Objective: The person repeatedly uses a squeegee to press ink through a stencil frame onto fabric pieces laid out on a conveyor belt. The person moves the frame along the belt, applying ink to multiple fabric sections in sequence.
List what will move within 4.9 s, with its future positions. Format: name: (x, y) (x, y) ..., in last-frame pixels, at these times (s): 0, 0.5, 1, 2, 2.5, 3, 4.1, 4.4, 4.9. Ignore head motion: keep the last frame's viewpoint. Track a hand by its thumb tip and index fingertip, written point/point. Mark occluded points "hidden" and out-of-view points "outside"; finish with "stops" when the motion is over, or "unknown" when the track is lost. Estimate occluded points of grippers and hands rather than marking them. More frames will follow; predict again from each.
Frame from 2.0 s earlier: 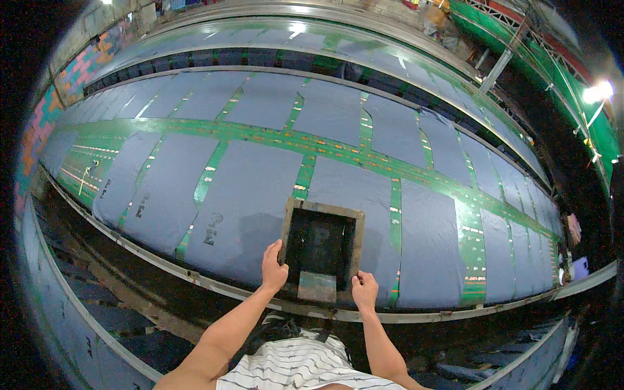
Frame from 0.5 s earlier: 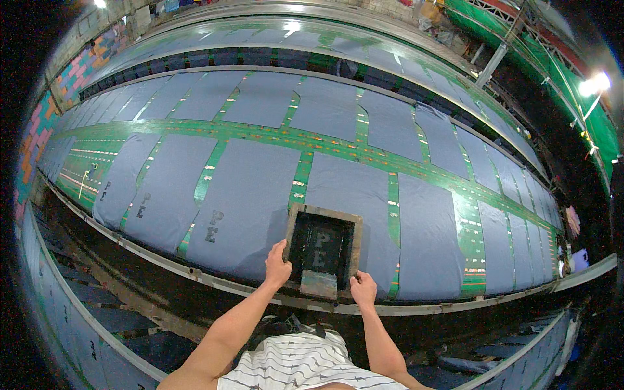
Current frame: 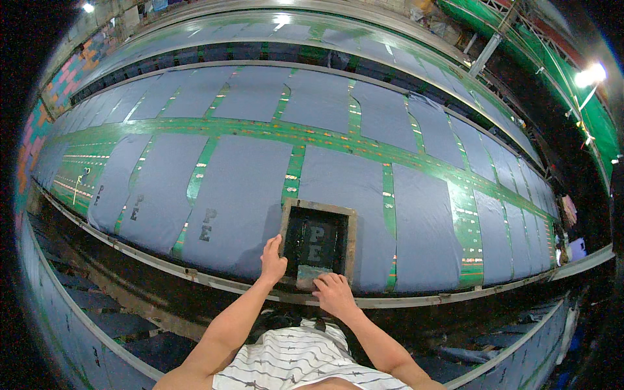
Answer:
small squeegee: (313, 279) (311, 278) (307, 257) (319, 216) (318, 229) (312, 276) stops
right hand: (317, 293)/(318, 280) (318, 283)/(315, 275) (311, 266)/(311, 260) (329, 220)/(326, 215) (329, 233)/(323, 227) (320, 287)/(316, 276) (350, 268)/(354, 264) stops

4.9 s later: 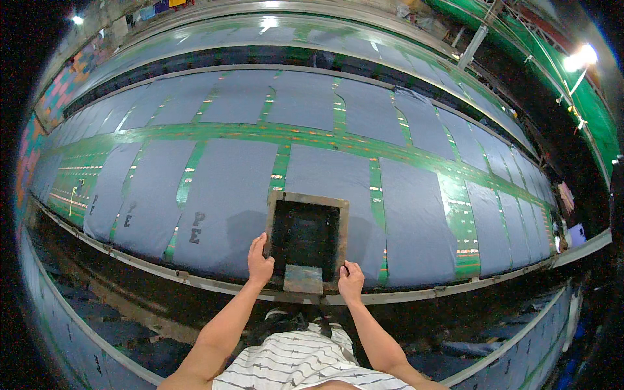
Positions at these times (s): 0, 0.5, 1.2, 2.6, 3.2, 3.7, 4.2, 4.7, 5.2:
wooden stencil frame: (306, 243) (366, 234) (401, 248) stops
small squeegee: (303, 279) (303, 279) (303, 279) (303, 279) (398, 274) (401, 263) (405, 231) (409, 225) (409, 228)
left hand: (268, 258)/(264, 234) (329, 251)/(326, 228) (372, 265)/(370, 244) stops
right hand: (343, 266)/(346, 261) (399, 256)/(399, 252) (426, 267)/(427, 262) (427, 266)/(430, 258) (416, 279)/(413, 271) (416, 269)/(413, 261) (413, 237)/(411, 230) stops

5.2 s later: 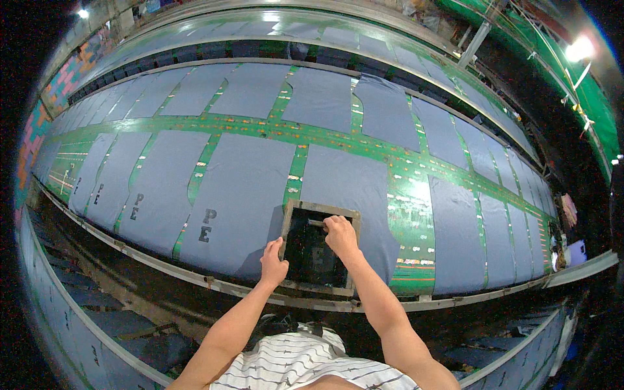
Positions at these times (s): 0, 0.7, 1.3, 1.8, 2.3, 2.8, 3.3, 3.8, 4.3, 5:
wooden stencil frame: (319, 247) (319, 248) (320, 247) (320, 247) (320, 248) (319, 247) (336, 244) (397, 248) (414, 256) (445, 254)
small squeegee: (322, 224) (315, 280) (321, 284) stops
left hand: (283, 260)/(281, 238) (283, 259)/(280, 237) (283, 259)/(280, 237) (283, 260)/(280, 237) (282, 260)/(279, 238) (280, 260)/(278, 237) (295, 255)/(294, 232) (362, 262)/(360, 239) (381, 269)/(380, 246) (422, 266)/(422, 247)
right hand: (329, 231)/(326, 223) (322, 289)/(318, 279) (355, 265)/(359, 262) (354, 270)/(356, 268) (356, 271)/(359, 266) (356, 271)/(358, 267) (372, 269)/(373, 264) (426, 266)/(426, 264) (440, 271)/(440, 268) (463, 267)/(462, 264)

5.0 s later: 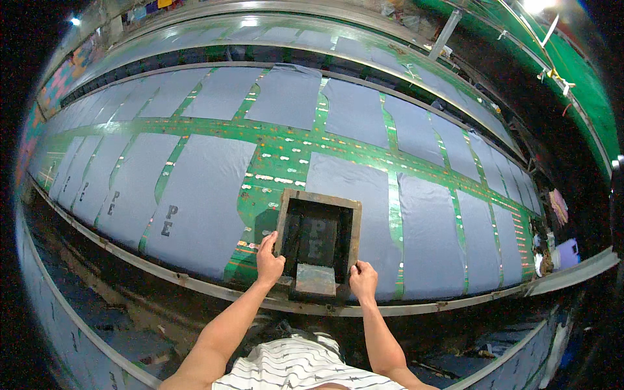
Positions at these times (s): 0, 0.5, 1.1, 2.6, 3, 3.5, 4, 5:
wooden stencil frame: (317, 245) (324, 250) stops
small squeegee: (316, 280) (316, 280) (316, 280) (321, 279) (320, 265) (326, 233) (325, 235) (407, 290)
left hand: (278, 256)/(275, 232) (286, 261)/(284, 238) stops
right hand: (353, 266)/(355, 262) (359, 271)/(360, 266) (358, 276)/(360, 272) (330, 288)/(327, 280) (332, 272)/(326, 262) (334, 239)/(331, 233) (334, 242)/(332, 237) (361, 269)/(366, 268)

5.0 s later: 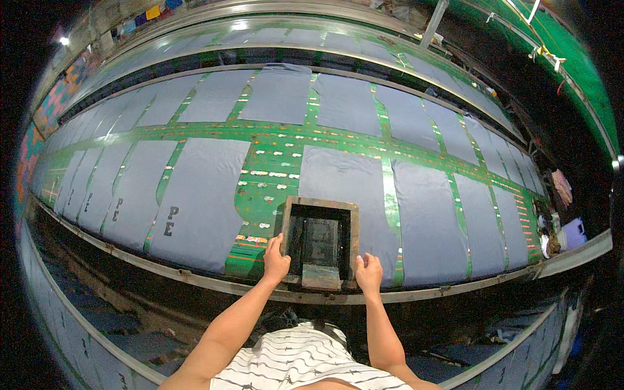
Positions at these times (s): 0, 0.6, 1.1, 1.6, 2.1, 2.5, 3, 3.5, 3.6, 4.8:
wooden stencil frame: (321, 244) (338, 238) (411, 238) (415, 247) stops
small squeegee: (321, 277) (321, 277) (321, 277) (321, 277) (321, 277) (321, 277) (321, 277) (401, 271) (403, 269) (406, 235)
left hand: (283, 256)/(279, 233) (298, 252)/(295, 228) (380, 254)/(379, 233) (388, 263)/(386, 243) stops
right hand: (356, 256)/(362, 255) (374, 256)/(375, 253) (437, 253)/(436, 250) (439, 262)/(439, 258) (439, 262)/(439, 258) (438, 262)/(438, 258) (439, 264)/(442, 256) (428, 276)/(427, 268) (429, 272)/(428, 266) (426, 239)/(425, 232)

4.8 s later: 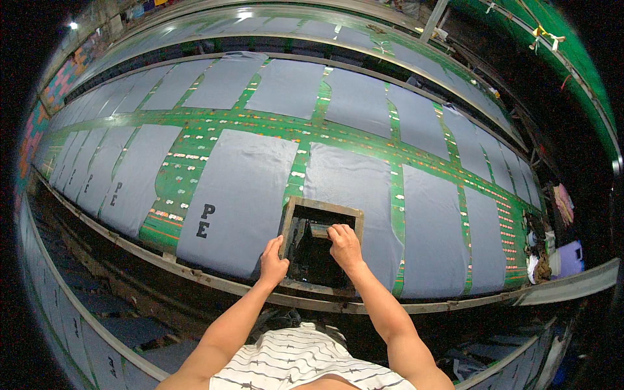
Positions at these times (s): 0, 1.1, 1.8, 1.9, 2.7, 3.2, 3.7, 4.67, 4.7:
wooden stencil frame: (320, 246) (321, 246) (321, 247) (321, 247) (321, 249) (370, 240) (418, 256) (418, 263) (418, 262)
small squeegee: (325, 232) (316, 229) (317, 280) (316, 282) (403, 290) stops
left hand: (282, 258)/(281, 236) (283, 258)/(282, 236) (283, 257)/(281, 236) (283, 257)/(282, 236) (282, 258)/(281, 235) (329, 253)/(329, 229) (387, 269)/(387, 249) (389, 275)/(389, 256) (389, 274)/(389, 255)
right hand: (334, 240)/(330, 231) (333, 237)/(325, 230) (326, 290)/(321, 279) (323, 294)/(320, 283) (354, 265)/(357, 270) (400, 259)/(400, 261) (439, 270)/(439, 271) (438, 277)/(437, 278) (438, 277)/(437, 277)

